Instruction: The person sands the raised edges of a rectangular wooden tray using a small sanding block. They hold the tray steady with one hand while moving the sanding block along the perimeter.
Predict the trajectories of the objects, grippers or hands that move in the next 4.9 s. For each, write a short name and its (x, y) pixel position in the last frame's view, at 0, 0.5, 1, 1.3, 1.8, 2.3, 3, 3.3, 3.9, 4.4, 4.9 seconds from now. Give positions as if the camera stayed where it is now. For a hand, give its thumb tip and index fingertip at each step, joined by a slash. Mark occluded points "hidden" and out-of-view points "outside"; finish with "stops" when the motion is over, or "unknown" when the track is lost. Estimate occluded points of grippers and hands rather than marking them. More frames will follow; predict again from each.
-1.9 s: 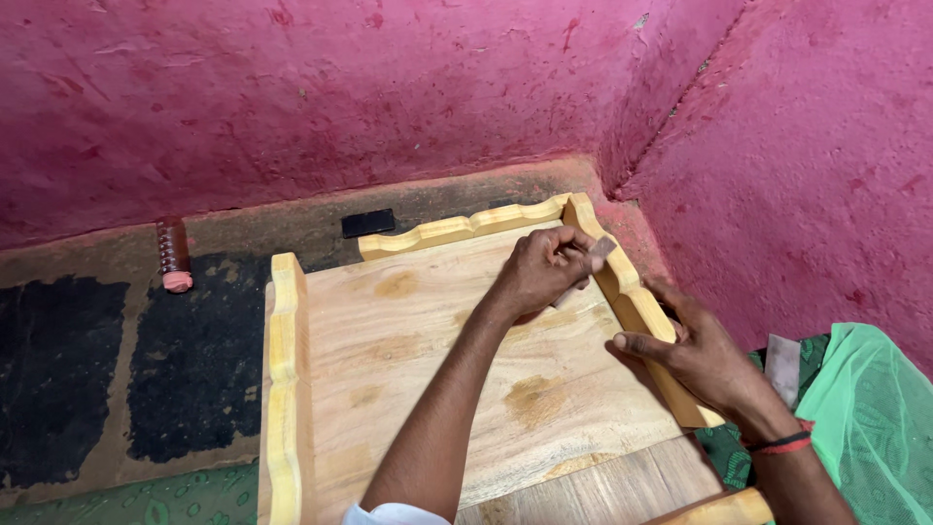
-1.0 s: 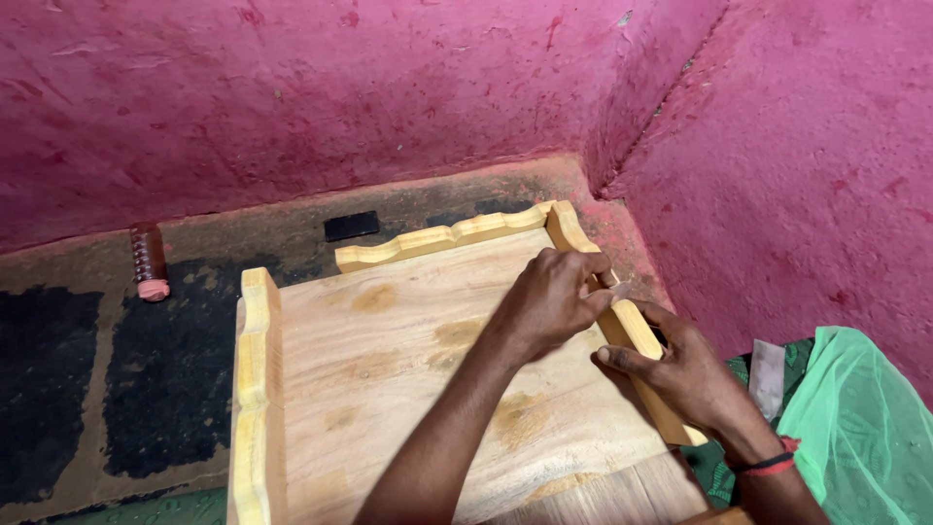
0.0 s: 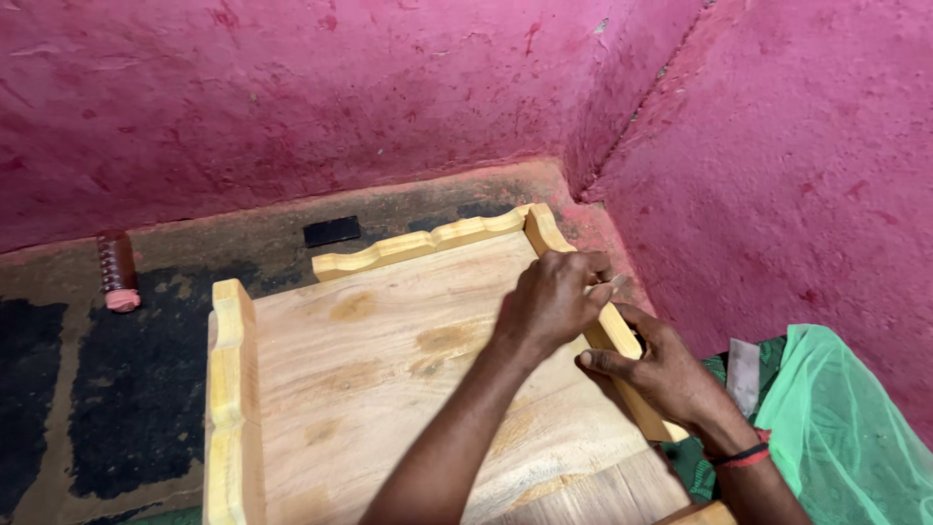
left hand: (619, 284)/(608, 276) (603, 289)/(593, 275) (601, 289)/(592, 280) (619, 283)/(607, 271) (622, 282)/(610, 266) (614, 281)/(602, 276) (605, 281)/(585, 279) (617, 284)/(604, 273) (608, 285)/(588, 280) (603, 288)/(583, 284) (601, 287)/(583, 285)

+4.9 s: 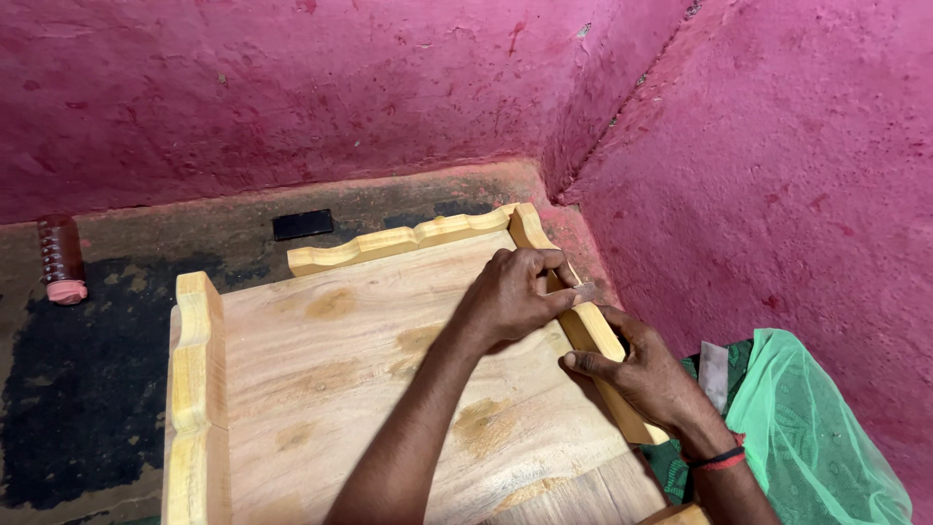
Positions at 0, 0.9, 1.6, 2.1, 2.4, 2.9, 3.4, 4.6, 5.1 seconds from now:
left hand: (585, 297)/(567, 295) (581, 298)/(561, 298) (581, 291)/(560, 292) (607, 295)/(589, 292) (590, 297)/(563, 302) (595, 292)/(570, 296) (598, 290)/(574, 291) (595, 285)/(581, 280) (599, 298)/(583, 290)

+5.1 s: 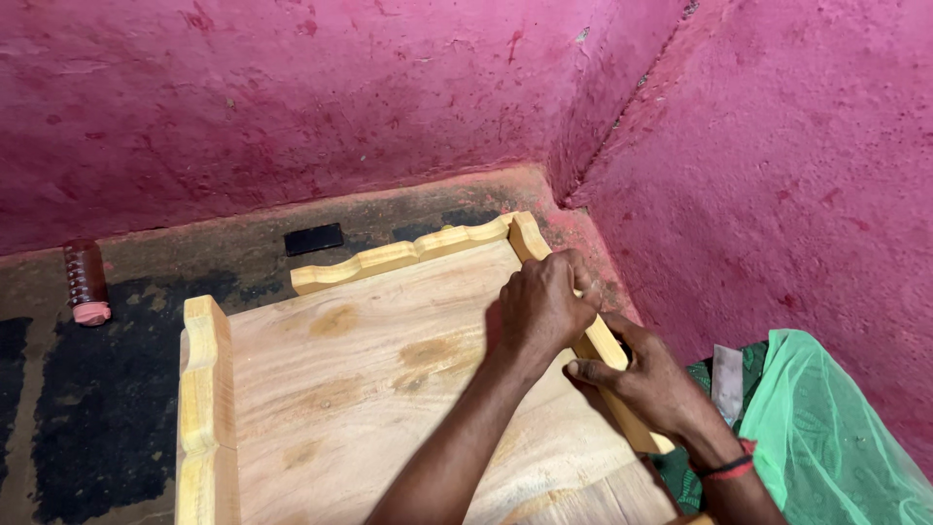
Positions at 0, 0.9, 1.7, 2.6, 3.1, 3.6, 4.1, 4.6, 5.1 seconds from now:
small flat sanding block: (596, 292) (600, 279) (600, 280) hidden hidden (586, 287) (535, 264) (508, 235) (525, 249)
left hand: (598, 296)/(581, 290) (592, 277)/(580, 277) (586, 279)/(574, 275) (585, 276)/(573, 263) (583, 289)/(572, 286) (584, 291)/(564, 294) (537, 265)/(517, 269) (506, 242)/(502, 225) (523, 263)/(522, 234)
right hand: (573, 367)/(577, 338) (574, 364)/(577, 338) (568, 363)/(579, 337) (569, 367)/(570, 320) (569, 362)/(570, 332) (561, 365)/(575, 340) (563, 368)/(572, 328) stops

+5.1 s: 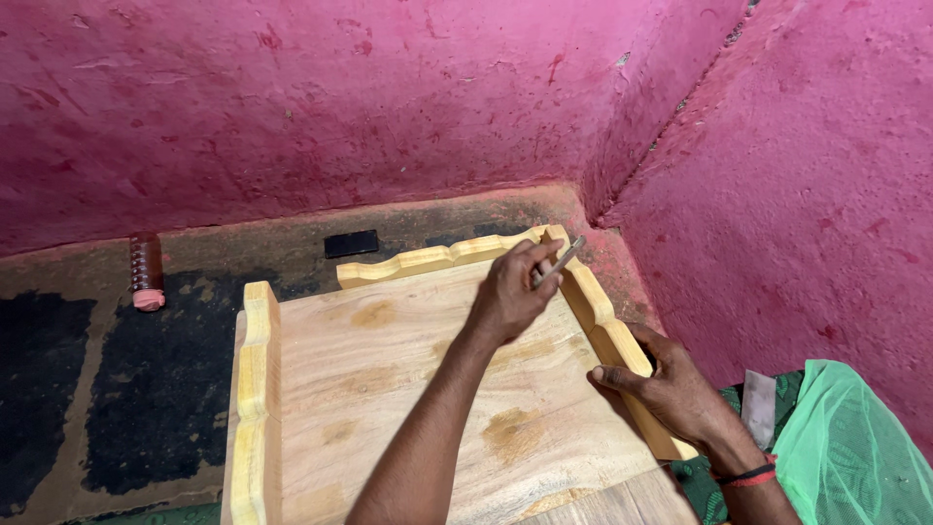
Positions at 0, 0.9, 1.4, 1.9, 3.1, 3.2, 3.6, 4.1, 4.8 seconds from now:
small flat sanding block: (560, 262) (587, 277) (585, 258) (581, 247) (577, 250) (585, 255) (583, 255) (584, 259) (590, 272)
left hand: (557, 276)/(557, 249) (554, 311)/(589, 274) (559, 281)/(586, 253) (570, 260)/(583, 251) (563, 272)/(576, 257) (572, 274)/(579, 261) (574, 271)/(579, 259) (574, 272)/(578, 259) (565, 293)/(578, 270)

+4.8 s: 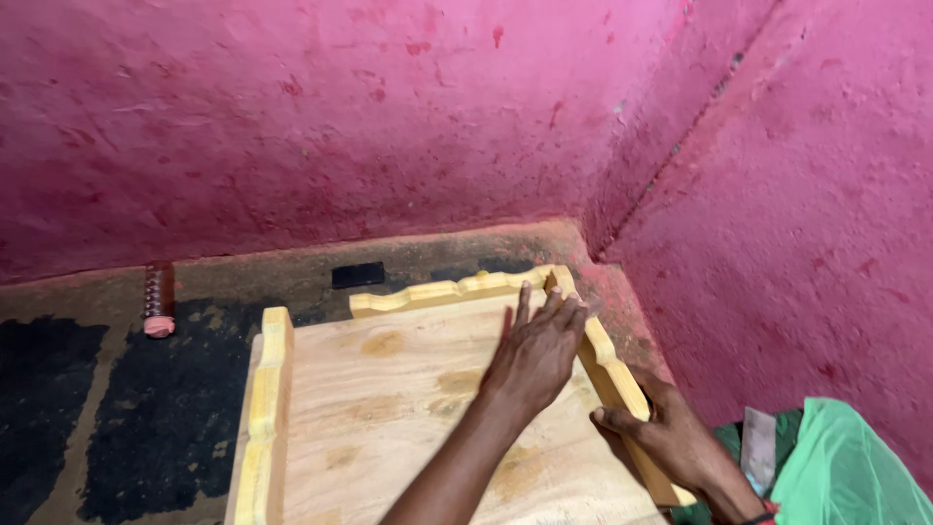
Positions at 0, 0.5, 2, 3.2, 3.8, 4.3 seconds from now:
left hand: (565, 325)/(578, 304) (575, 310)/(584, 295) (570, 325)/(577, 299) (572, 316)/(580, 289) stops
right hand: (590, 405)/(601, 371) (598, 406)/(613, 375) (589, 380)/(612, 363) stops

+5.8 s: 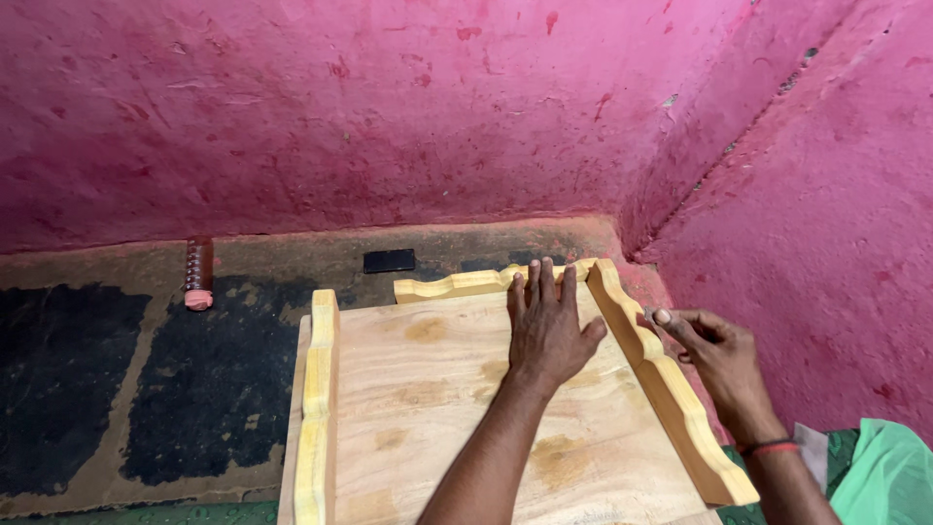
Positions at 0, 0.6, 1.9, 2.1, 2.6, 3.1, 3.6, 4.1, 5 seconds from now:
small flat sanding block: (652, 318) (651, 338) (640, 318) (683, 375) (677, 415) (651, 409) (653, 423) (657, 424) (685, 394)
left hand: (601, 322)/(566, 264) (615, 335)/(579, 260) (627, 377)/(583, 264) (628, 380)/(586, 260) (636, 388)/(626, 287) (641, 391)/(633, 289) stops
right hand: (666, 325)/(659, 328) (662, 336)/(661, 341) (652, 317)/(655, 327) (690, 366)/(693, 375) (674, 389)/(691, 401) (664, 391)/(680, 399) (669, 411)/(687, 413) (675, 398)/(686, 406) (687, 400)/(694, 404)

